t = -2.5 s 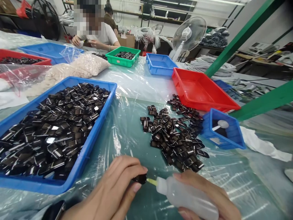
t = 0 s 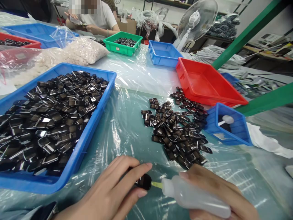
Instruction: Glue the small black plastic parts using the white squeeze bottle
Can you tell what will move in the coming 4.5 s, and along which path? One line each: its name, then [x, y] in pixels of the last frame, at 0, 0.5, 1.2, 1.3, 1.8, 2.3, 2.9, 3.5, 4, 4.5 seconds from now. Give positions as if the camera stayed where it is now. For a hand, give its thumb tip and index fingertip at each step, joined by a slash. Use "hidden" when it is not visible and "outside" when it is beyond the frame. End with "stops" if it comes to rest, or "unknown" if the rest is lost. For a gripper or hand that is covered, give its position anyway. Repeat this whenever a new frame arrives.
white squeeze bottle with yellow nozzle: [195, 196] [192, 194] [193, 176] [188, 166] [156, 156] [156, 156] [156, 156] [156, 156] [161, 150] [191, 152]
small black plastic part: [144, 182] [143, 182] [131, 160] [127, 152] [105, 146] [110, 153] [131, 188] [133, 193] hidden hidden
left hand: [142, 187]/[151, 166] [142, 188]/[150, 169] [130, 165]/[140, 149] [126, 157]/[135, 142] [102, 149]/[117, 138] [108, 157]/[121, 143] [125, 182]/[140, 171] [128, 192]/[147, 178] [126, 146]/[128, 125] [162, 128]/[166, 117]
right hand: [194, 212]/[182, 177] [191, 205]/[183, 175] [188, 179]/[182, 157] [185, 171]/[180, 152] [158, 175]/[153, 174] [126, 157]/[117, 162] [143, 190]/[142, 191] [139, 194]/[141, 184] [163, 159]/[174, 137] [196, 155]/[199, 144]

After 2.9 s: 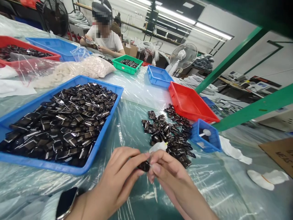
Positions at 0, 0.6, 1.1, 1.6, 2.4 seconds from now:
white squeeze bottle with yellow nozzle: [158, 148] [158, 148] [159, 150] [181, 152] [172, 157]
left hand: [137, 167]/[149, 157] [141, 171]/[154, 160] [136, 143]/[137, 128] [159, 135]/[162, 127] [148, 154]/[150, 158]
right hand: [153, 164]/[152, 165] [151, 166]/[149, 165] [161, 156]/[168, 140] [183, 153]/[185, 146] [176, 157]/[173, 148]

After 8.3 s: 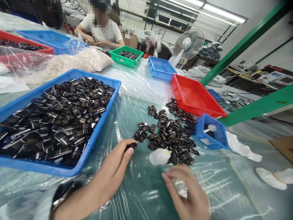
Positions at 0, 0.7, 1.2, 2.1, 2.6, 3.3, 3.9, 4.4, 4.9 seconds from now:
white squeeze bottle with yellow nozzle: [160, 157] [160, 157] [160, 157] [161, 154] [180, 157] [180, 176] [179, 178] [184, 181] [183, 181]
small black plastic part: [131, 146] [143, 168] [150, 182] hidden hidden hidden hidden hidden hidden
small black plastic part: [138, 134] [138, 134] [138, 134] hidden hidden [140, 155] [140, 159] [144, 170] [144, 173]
left hand: [133, 147]/[137, 143] [140, 170]/[152, 163] [148, 184]/[157, 179] [127, 142]/[143, 136] [139, 145]/[139, 152] [139, 157]/[154, 149] [141, 161]/[152, 150] [146, 173]/[157, 160] [146, 177]/[155, 164]
right hand: [163, 173]/[161, 170] [159, 184]/[158, 189] [158, 183]/[159, 184] [160, 159]/[162, 148] [180, 160]/[176, 148] [171, 177]/[170, 163] [171, 179]/[170, 164] [173, 194]/[172, 166] [175, 192]/[174, 167]

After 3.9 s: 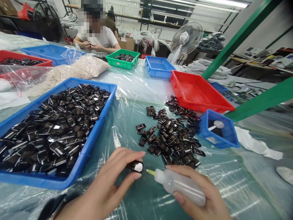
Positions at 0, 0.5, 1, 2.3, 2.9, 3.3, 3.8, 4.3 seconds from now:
white squeeze bottle with yellow nozzle: [180, 186] [183, 190] [181, 189] [182, 187] [182, 186] [181, 185] [162, 161] [158, 158]
small black plastic part: [136, 166] [140, 178] [140, 181] [142, 176] [142, 176] [142, 175] [123, 146] [123, 151]
left hand: [136, 169]/[147, 156] [142, 182]/[152, 167] [142, 186]/[150, 172] [137, 179]/[149, 166] [139, 181]/[150, 168] [138, 179]/[150, 166] [123, 147]/[128, 144] [123, 152]/[130, 148]
right hand: [172, 187]/[169, 170] [173, 205]/[170, 173] [175, 203]/[170, 174] [177, 199]/[170, 172] [175, 198]/[171, 172] [174, 197]/[171, 171] [161, 163]/[161, 152] [142, 169]/[136, 157]

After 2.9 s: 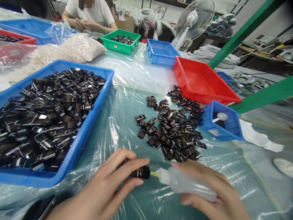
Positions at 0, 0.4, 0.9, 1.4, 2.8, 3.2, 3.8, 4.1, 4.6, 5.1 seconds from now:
white squeeze bottle with yellow nozzle: [188, 185] [186, 183] [163, 155] [160, 152] [160, 152] [160, 152] [186, 154] [192, 159] [195, 166] [195, 177]
small black plastic part: [142, 172] [141, 170] [120, 139] [120, 144] [140, 201] [89, 135] hidden hidden hidden hidden
small black plastic part: [142, 132] [142, 132] [142, 132] [142, 132] [142, 132] [142, 132] [140, 136] [138, 138] [127, 158] [127, 155]
left hand: [138, 177]/[150, 163] [137, 175]/[150, 161] [120, 140]/[126, 137] [120, 146]/[128, 141] [135, 213]/[153, 189] [80, 144]/[86, 118] [131, 142]/[148, 130] [133, 141]/[138, 145] [135, 152]/[135, 160] [127, 146]/[132, 154]
right hand: [177, 193]/[174, 167] [176, 192]/[174, 166] [162, 156]/[162, 145] [141, 162]/[135, 149] [147, 205]/[150, 185] [178, 187]/[189, 174] [176, 150]/[175, 138] [183, 154]/[177, 139] [184, 162]/[180, 150] [185, 172]/[179, 155]

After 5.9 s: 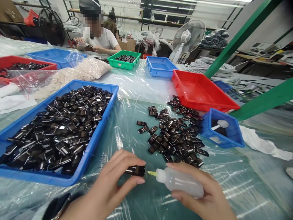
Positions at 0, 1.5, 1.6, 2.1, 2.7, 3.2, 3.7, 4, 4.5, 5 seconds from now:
white squeeze bottle with yellow nozzle: [180, 182] [180, 187] [181, 187] [182, 185] [178, 183] [177, 183] [171, 161] [156, 156] [153, 158] [153, 158]
small black plastic part: [136, 170] [138, 182] [139, 182] [140, 177] [141, 184] [141, 183] [123, 151] [121, 155] [122, 162] [134, 187]
left hand: [142, 176]/[146, 165] [147, 192]/[149, 177] [147, 191]/[149, 178] [145, 188]/[146, 180] [144, 192]/[149, 181] [144, 191]/[148, 182] [124, 155]/[132, 153] [124, 156]/[132, 155] [124, 162]/[133, 161] [138, 193]/[145, 182]
right hand: [168, 187]/[170, 167] [173, 202]/[169, 172] [172, 203]/[168, 172] [173, 198]/[170, 170] [172, 200]/[166, 171] [172, 202]/[167, 172] [171, 169]/[166, 152] [159, 160]/[167, 144] [144, 167]/[133, 165] [149, 183]/[147, 187]

